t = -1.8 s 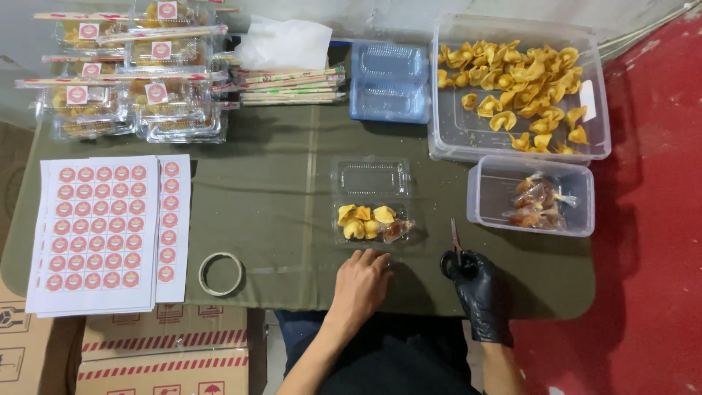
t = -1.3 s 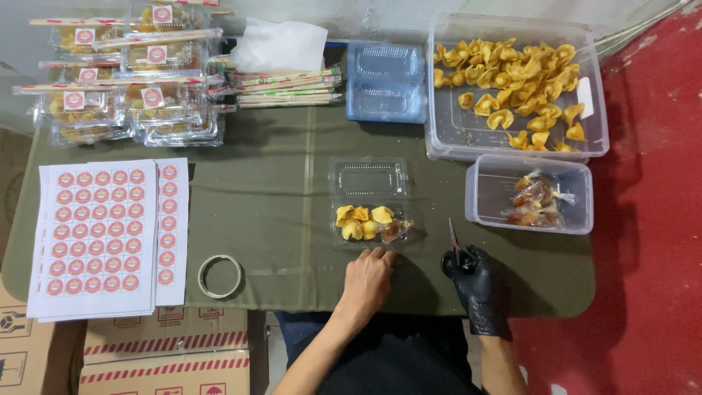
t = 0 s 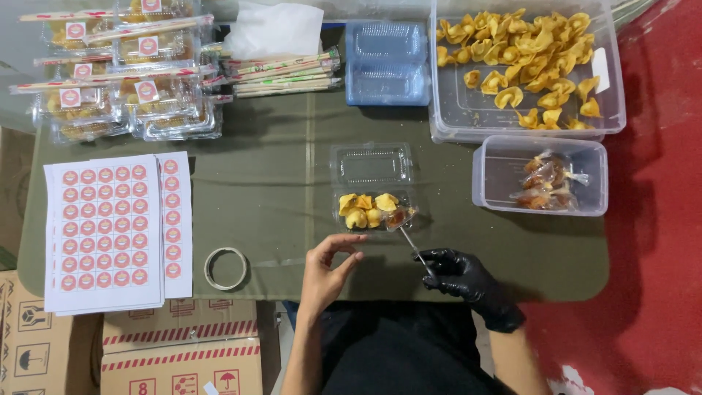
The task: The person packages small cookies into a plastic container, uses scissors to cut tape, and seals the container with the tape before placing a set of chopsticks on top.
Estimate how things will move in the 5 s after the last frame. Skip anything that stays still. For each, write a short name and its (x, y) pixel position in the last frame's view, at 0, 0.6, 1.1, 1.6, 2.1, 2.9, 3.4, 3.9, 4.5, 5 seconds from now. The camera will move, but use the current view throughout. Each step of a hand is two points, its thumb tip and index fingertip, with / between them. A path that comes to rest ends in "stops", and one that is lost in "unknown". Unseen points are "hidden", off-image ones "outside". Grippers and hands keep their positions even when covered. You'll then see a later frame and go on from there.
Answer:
black-handled scissors: (421, 258) (395, 268) (393, 268) (391, 269) (390, 274) (391, 273) (431, 262) (461, 230) stops
left hand: (364, 254)/(360, 236) (367, 260)/(362, 240) (368, 265)/(364, 243) (366, 261)/(362, 239) (370, 260)/(368, 241) (370, 255)/(367, 238) (353, 252)/(356, 227) (349, 258)/(355, 227) (353, 261)/(359, 230) (349, 251)/(347, 223)
right hand: (421, 281)/(417, 252) (397, 280)/(391, 256) (395, 282)/(390, 259) (394, 283)/(388, 259) (396, 289)/(389, 268) (397, 292)/(391, 267) (425, 272)/(424, 245) (454, 237)/(460, 236) (371, 266)/(378, 240) (370, 267)/(377, 242)

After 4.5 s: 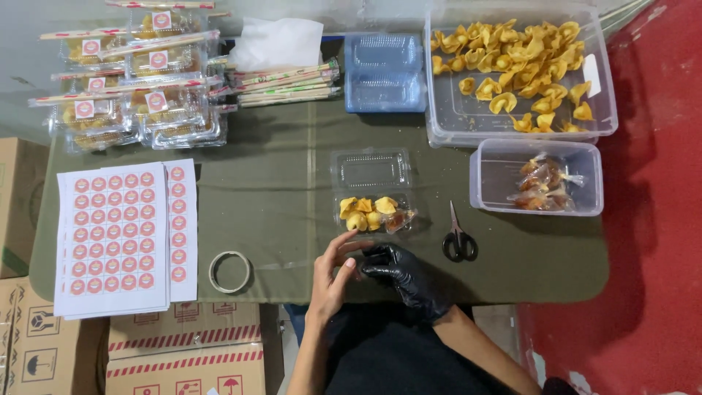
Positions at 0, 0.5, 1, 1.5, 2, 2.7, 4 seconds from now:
clear clamshell container of cookies: (372, 194) (372, 194) (372, 194) (372, 194) (372, 194) (372, 194) (379, 209)
strip of clear tape: (365, 252) (368, 249) (383, 252) (383, 254) (393, 266) (416, 247) (421, 244)
left hand: (352, 260)/(357, 231) (348, 251)/(346, 224) (344, 251)/(344, 226) (377, 267)/(373, 237) (387, 274)/(393, 253) (393, 232)/(394, 221) (381, 230)/(383, 226)
right hand: (371, 267)/(377, 242) (369, 269)/(377, 245) (415, 256)/(417, 241) (388, 265)/(390, 254) (398, 275)/(396, 262) (411, 255)/(417, 250) (430, 252)/(434, 250)

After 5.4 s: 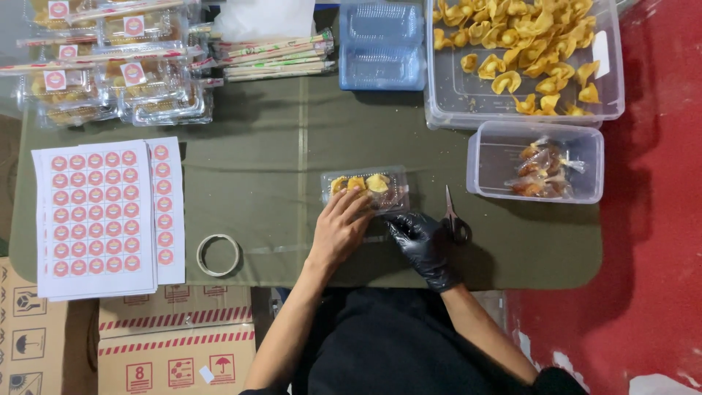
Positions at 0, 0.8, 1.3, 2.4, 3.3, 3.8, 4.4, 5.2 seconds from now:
right hand: (385, 219)/(389, 214) (392, 199)/(396, 193) (395, 193)/(399, 187) (396, 185)/(400, 178) (398, 181)/(402, 172) (401, 179)/(405, 170) (407, 173)/(411, 165) (407, 194)/(415, 188)

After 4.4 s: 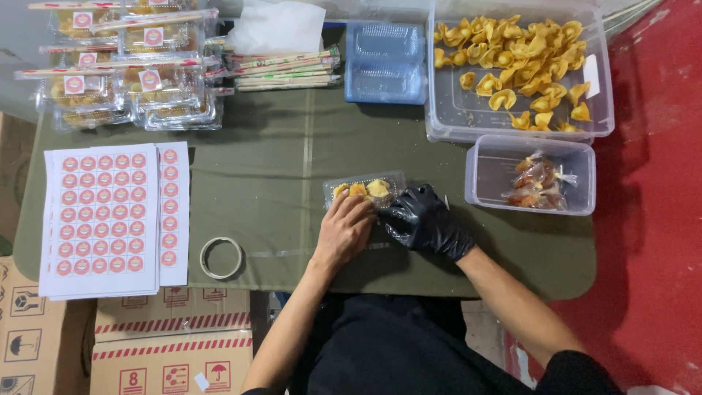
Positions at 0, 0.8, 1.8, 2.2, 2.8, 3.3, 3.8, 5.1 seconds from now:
right hand: (410, 181)/(414, 173) (409, 202)/(417, 196) (401, 211)/(412, 196) (401, 210)/(413, 195) (400, 212)/(412, 197) (400, 211)/(413, 196) (401, 210)/(412, 194) (412, 205)/(420, 195)

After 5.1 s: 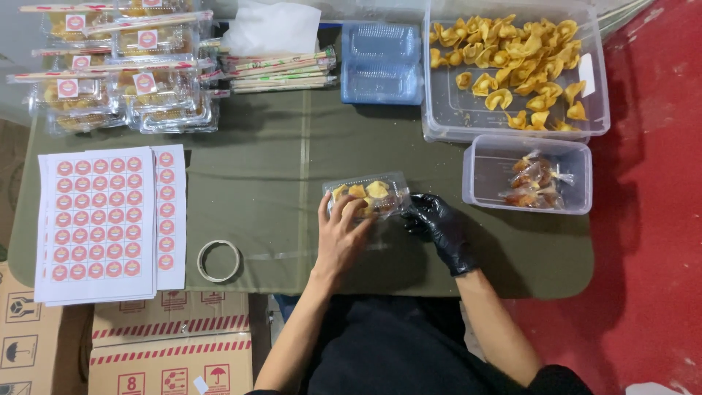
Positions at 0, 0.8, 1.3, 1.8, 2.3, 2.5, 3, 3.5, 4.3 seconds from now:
right hand: (408, 206)/(417, 196) (401, 211)/(410, 199) (400, 213)/(410, 199) (402, 212)/(410, 198) (406, 206)/(411, 194) (398, 214)/(405, 199) (398, 214)/(406, 198) (397, 212)/(409, 199) (392, 209)/(406, 196)

